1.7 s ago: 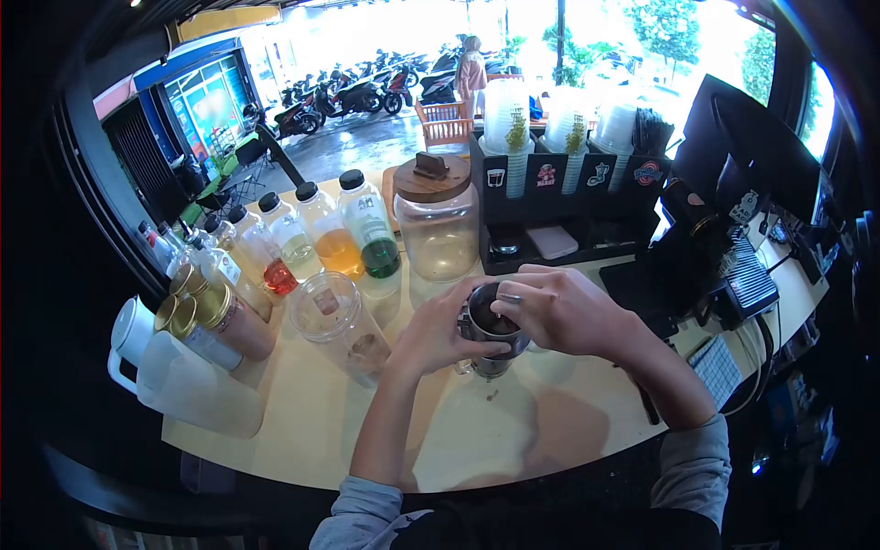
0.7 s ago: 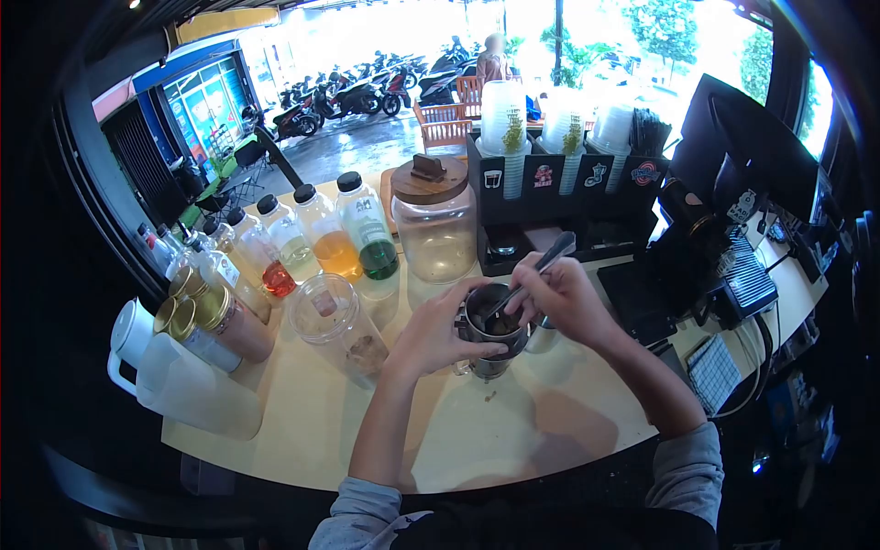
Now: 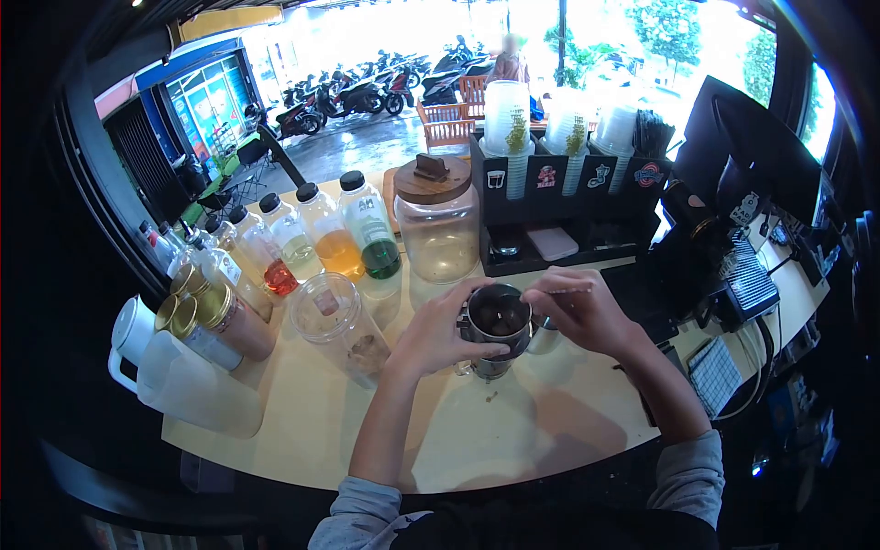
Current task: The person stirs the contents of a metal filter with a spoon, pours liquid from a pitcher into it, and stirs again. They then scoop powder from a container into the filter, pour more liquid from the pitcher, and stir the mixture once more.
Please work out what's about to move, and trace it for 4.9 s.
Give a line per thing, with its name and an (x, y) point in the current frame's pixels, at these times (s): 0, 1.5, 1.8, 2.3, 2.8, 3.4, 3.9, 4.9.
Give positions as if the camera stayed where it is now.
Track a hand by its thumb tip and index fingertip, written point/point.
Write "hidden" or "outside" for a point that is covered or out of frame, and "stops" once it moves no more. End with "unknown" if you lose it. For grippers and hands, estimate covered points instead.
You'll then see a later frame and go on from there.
metal spoon: (539, 294) (538, 307) (536, 309) (523, 322) (531, 313) (537, 295) (534, 278) (531, 258)
right hand: (528, 302)/(529, 298) (522, 319)/(522, 310) (522, 318)/(523, 310) (506, 334)/(510, 325) (514, 320)/(513, 317) (527, 291)/(517, 310) (529, 271)/(516, 297) (525, 256)/(524, 280)

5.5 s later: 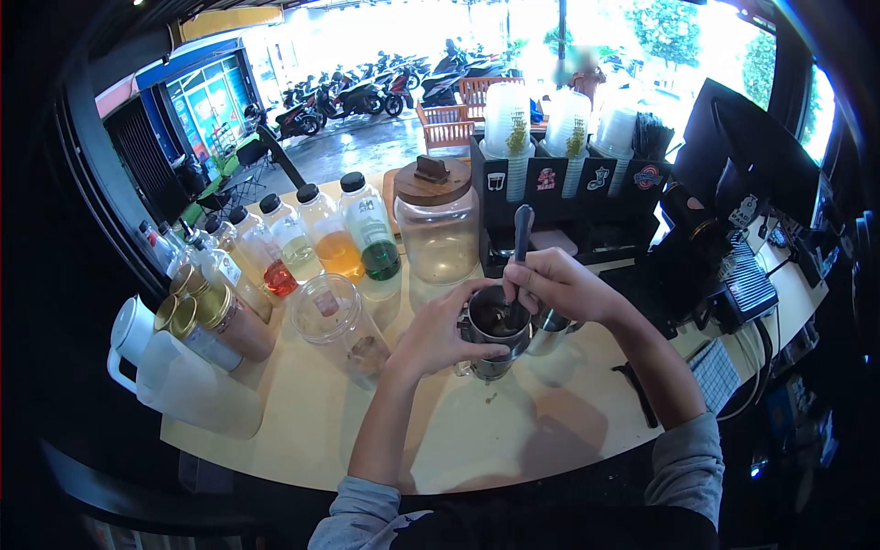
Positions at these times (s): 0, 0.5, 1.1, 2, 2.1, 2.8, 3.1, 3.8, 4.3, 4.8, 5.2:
metal spoon: (518, 264) (498, 292) (512, 311) (458, 279) (453, 278) (454, 276) (452, 276) (454, 277) (452, 277) (463, 282) (466, 283)
small steel pitcher: (551, 324) hidden hidden (566, 318) (573, 306) (552, 273) (549, 274) (544, 278) (549, 276) (538, 272) (540, 264)
left hand: (501, 352)/(490, 280) (500, 315)/(487, 268) (502, 315)/(502, 299) (454, 272)/(446, 266) (449, 270)/(441, 264) (450, 268)/(444, 262) (449, 268)/(443, 262) (453, 270)/(445, 266) (451, 270)/(443, 265) (462, 277)/(454, 267) (467, 279)/(461, 268)
right hand: (508, 272)/(516, 300) (496, 289)/(504, 295) (526, 324)/(527, 304) (599, 293)/(593, 311) (609, 277)/(605, 297) (559, 241)/(582, 249) (548, 248)/(578, 250) (539, 257)/(575, 253) (551, 252)/(580, 249) (539, 251)/(570, 251) (538, 248)/(569, 246)

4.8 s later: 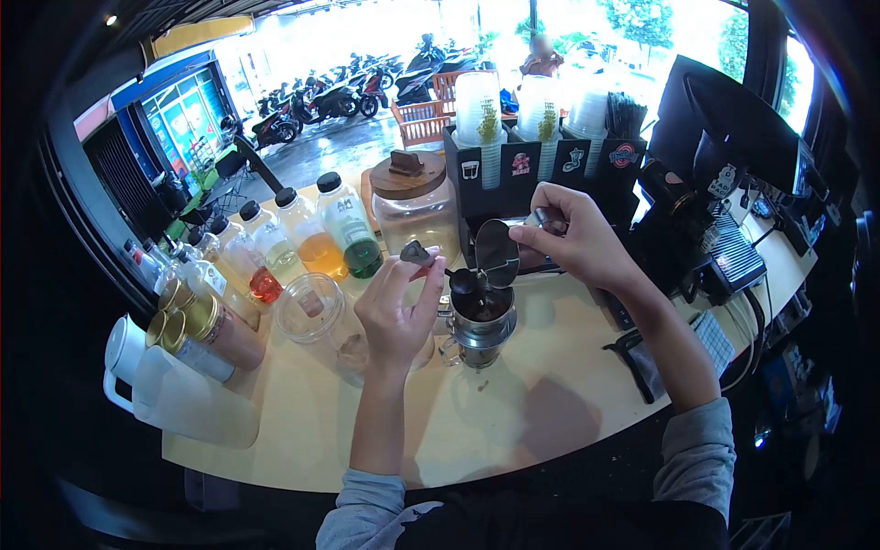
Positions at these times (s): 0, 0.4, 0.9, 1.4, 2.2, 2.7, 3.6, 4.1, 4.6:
metal spoon: (440, 268) (443, 269) (437, 267) (446, 273) (449, 267) (456, 268) (519, 279) (521, 266) (517, 271)
small steel pitcher: (513, 250) (515, 243) (528, 252) (514, 257) (544, 308) (532, 306) (523, 302) stops
left hand: (439, 263)/(430, 254) (444, 265)/(438, 254) (440, 263)/(431, 251) (449, 270)/(438, 267) (451, 271)/(449, 263) (453, 275)/(456, 265) (490, 342)/(476, 274) (489, 339)/(473, 280) (487, 339)/(473, 282)
right hand: (514, 232)/(545, 229) (513, 229)/(545, 225) (533, 232)/(564, 230) (516, 242)/(551, 236) (564, 281)/(579, 293) (556, 290)/(561, 300) (538, 272)/(528, 274) (557, 244)/(541, 257) (548, 252)/(536, 267)

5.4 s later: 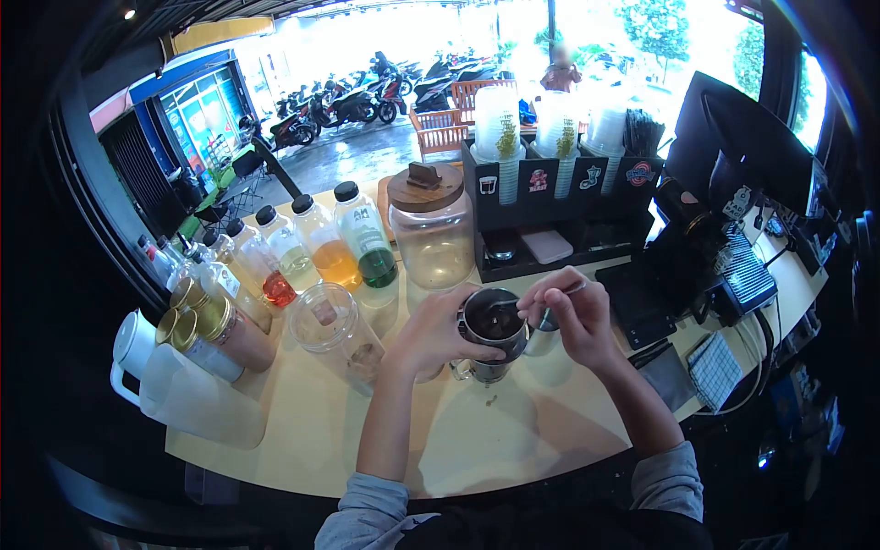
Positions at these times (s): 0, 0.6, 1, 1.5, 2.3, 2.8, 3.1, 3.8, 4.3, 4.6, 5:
metal spoon: (531, 300) (529, 310) (528, 312) (523, 321) (530, 330) (534, 321) (536, 318) (539, 310) (536, 293) (539, 290) (543, 293)
metal coffee drip filter: (492, 324) (491, 324) (492, 324) (492, 324) (492, 325) (493, 324) (493, 324) (493, 323) (491, 311) stops
left hand: (496, 357)/(488, 300) (495, 356)/(490, 302) (494, 356)/(491, 302) (496, 356)/(490, 299) (498, 358)/(491, 300) (495, 356)/(489, 301) (496, 357)/(491, 300) (496, 355)/(492, 292) (496, 348)/(483, 276) (494, 338)/(481, 269) (492, 342)/(487, 269)
right hand: (552, 282)/(540, 294) (522, 309)/(522, 309) (525, 309)/(523, 313) (514, 327)/(516, 316) (524, 331)/(525, 323) (544, 317)/(532, 324) (538, 314)/(531, 317) (551, 309)/(532, 318) (568, 287)/(536, 296) (568, 280)/(538, 287) (573, 278)/(549, 282)

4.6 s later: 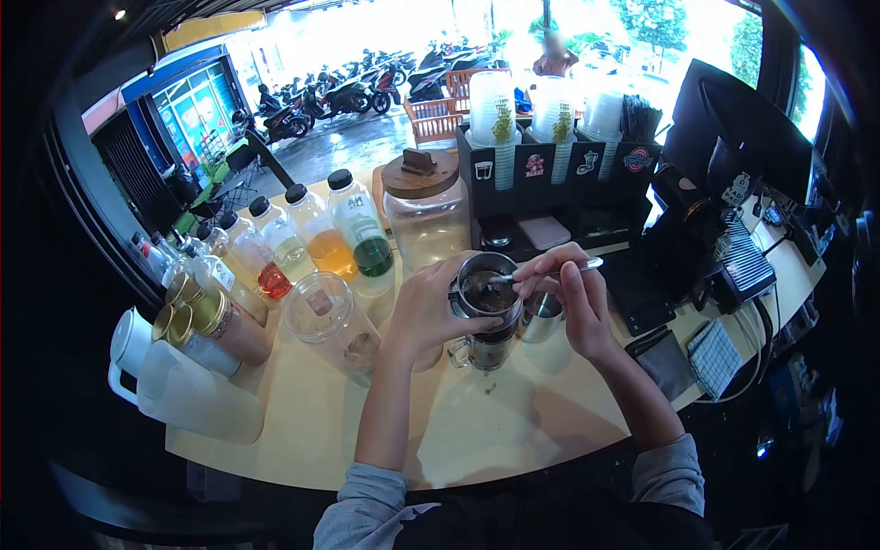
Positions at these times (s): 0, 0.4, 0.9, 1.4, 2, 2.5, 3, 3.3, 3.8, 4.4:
metal spoon: (538, 274) (542, 277) (544, 268) (545, 261) (549, 265) (549, 270) (550, 256) (541, 270) (526, 286) (515, 300)
metal coffee drip filter: (487, 291) (490, 295) (489, 290) (488, 286) (490, 289) (491, 294) (491, 299) (492, 302) (491, 310) (493, 316)
left hand: (492, 325)/(478, 254) (491, 328)/(484, 254) (487, 324)/(483, 251) (490, 319)/(480, 250) (487, 323)/(483, 251) (492, 328)/(483, 253) (494, 331)/(483, 263) (494, 334)/(486, 273) (490, 344)/(487, 277) (503, 308)/(504, 294)
right hand: (568, 263)/(537, 271) (573, 261)/(548, 266) (569, 249)/(550, 258) (568, 230)/(549, 243) (569, 233)/(551, 247) (567, 239)/(548, 256) (583, 230)/(562, 240) (555, 257)/(540, 262) (525, 284)/(516, 287) (516, 312)/(506, 276)

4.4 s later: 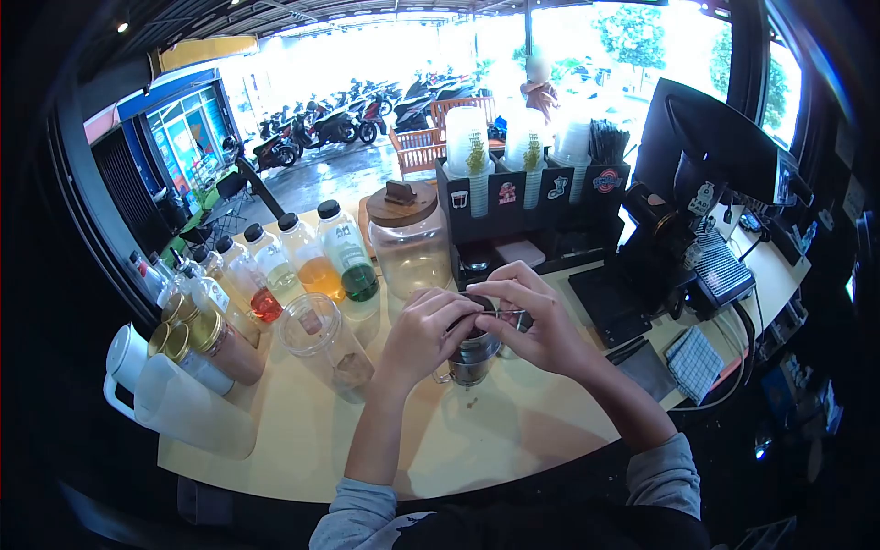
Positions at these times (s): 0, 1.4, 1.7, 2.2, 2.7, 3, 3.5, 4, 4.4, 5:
metal spoon: (484, 312) (421, 279) (416, 278) (415, 277) (417, 278) (418, 278) (417, 280) (422, 278) (425, 280) (429, 284)
small steel pitcher: (517, 326) (522, 274) (505, 270) (497, 274) (497, 277) (495, 279) (502, 271) (488, 273) (503, 267) (530, 284)
left hand: (475, 321)/(476, 308) (423, 279)/(416, 268) (420, 279)/(413, 267) (418, 279)/(411, 267) (421, 278)/(414, 268) (423, 280)/(415, 269) (422, 280)/(414, 269) (425, 281)/(417, 275) (429, 284)/(424, 272) (439, 288)/(434, 282)
right hand: (485, 322)/(474, 291) (543, 250)/(554, 256) (515, 247)/(535, 249) (499, 254)/(524, 252) (498, 260)/(527, 255) (496, 264)/(525, 256) (504, 255)/(530, 249) (489, 261)/(515, 252) (504, 256)/(529, 249) (541, 263)/(557, 266)

